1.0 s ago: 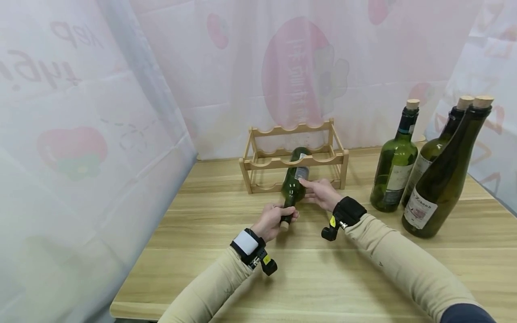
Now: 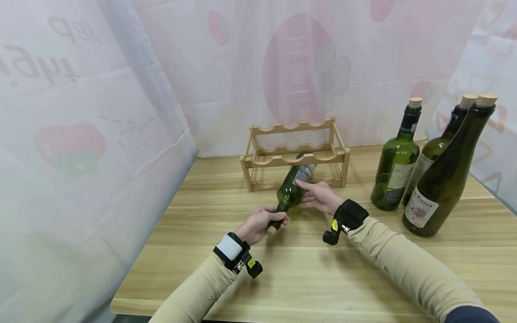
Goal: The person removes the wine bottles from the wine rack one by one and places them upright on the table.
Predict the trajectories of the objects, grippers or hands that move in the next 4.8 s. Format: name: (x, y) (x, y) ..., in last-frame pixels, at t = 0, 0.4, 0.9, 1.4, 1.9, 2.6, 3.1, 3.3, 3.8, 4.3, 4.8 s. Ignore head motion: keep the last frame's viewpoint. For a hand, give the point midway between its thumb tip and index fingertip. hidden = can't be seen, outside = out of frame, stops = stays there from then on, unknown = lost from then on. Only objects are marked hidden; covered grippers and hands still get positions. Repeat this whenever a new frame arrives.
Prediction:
green wine bottle with cork: (293, 186) (289, 188) (284, 189) (277, 193) (273, 194) (275, 193) (280, 193) (283, 194) (291, 196) (296, 197) (302, 196)
left hand: (280, 213) (271, 217) (260, 219) (250, 222) (244, 224) (245, 219) (250, 222) (252, 223) (261, 225) (265, 226) (270, 225)
right hand: (291, 185) (286, 188) (279, 190) (272, 193) (268, 196) (270, 193) (276, 195) (279, 196) (287, 197) (291, 198) (296, 197)

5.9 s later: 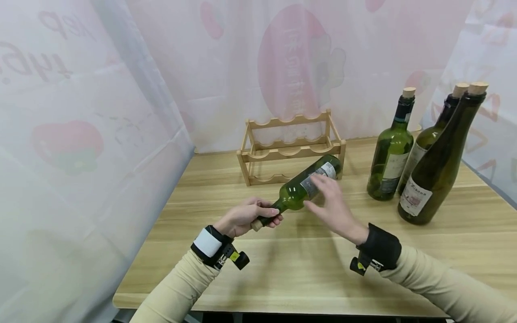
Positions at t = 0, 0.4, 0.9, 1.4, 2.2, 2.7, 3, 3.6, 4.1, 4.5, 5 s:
green wine bottle with cork: (305, 186) (306, 188) (307, 185) (303, 183) (296, 173) (302, 169) (304, 169) (311, 169) (317, 167) (324, 166) (331, 166)
left hand: (274, 213) (274, 213) (271, 209) (264, 190) (297, 176) (297, 175) (299, 174) (307, 174) (314, 173) (320, 173) (327, 172)
right hand: (299, 189) (273, 206) (271, 201) (271, 190) (275, 164) (291, 143) (298, 139) (306, 136) (314, 134) (320, 133) (328, 134)

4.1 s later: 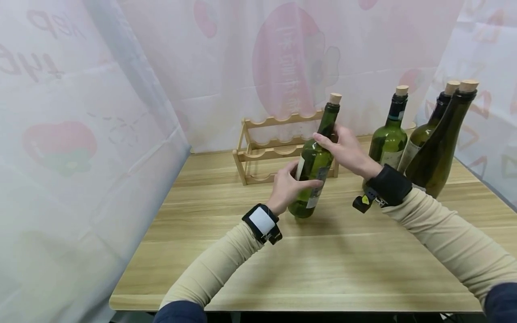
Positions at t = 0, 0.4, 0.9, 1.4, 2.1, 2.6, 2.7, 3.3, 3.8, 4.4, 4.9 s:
green wine bottle with cork: (313, 166) (319, 165) (327, 164) (332, 164) (339, 164) (345, 165) (346, 165) (355, 163) (361, 163) (366, 164) (372, 164)
left hand: (310, 172) (315, 171) (322, 170) (327, 170) (334, 171) (340, 172) (341, 171) (350, 172) (355, 172) (360, 171) (367, 173)
right hand: (309, 133) (315, 132) (323, 132) (329, 132) (336, 133) (344, 133) (345, 133) (354, 133) (360, 132) (365, 131) (372, 131)

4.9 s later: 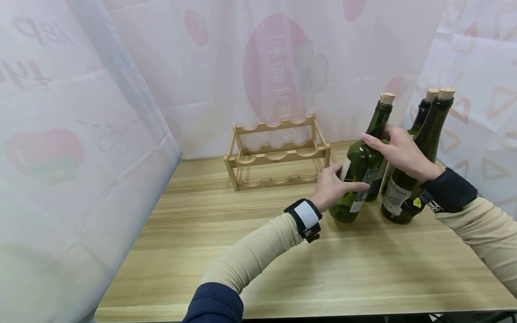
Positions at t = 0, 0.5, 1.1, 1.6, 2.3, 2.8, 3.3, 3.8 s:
green wine bottle with cork: (359, 168) (367, 168) (371, 169) (372, 170) (375, 171) stops
left hand: (355, 177) (362, 178) (366, 177) stops
right hand: (358, 136) (364, 137) (365, 139) (366, 141) (369, 141) (370, 143) (373, 150) (384, 167)

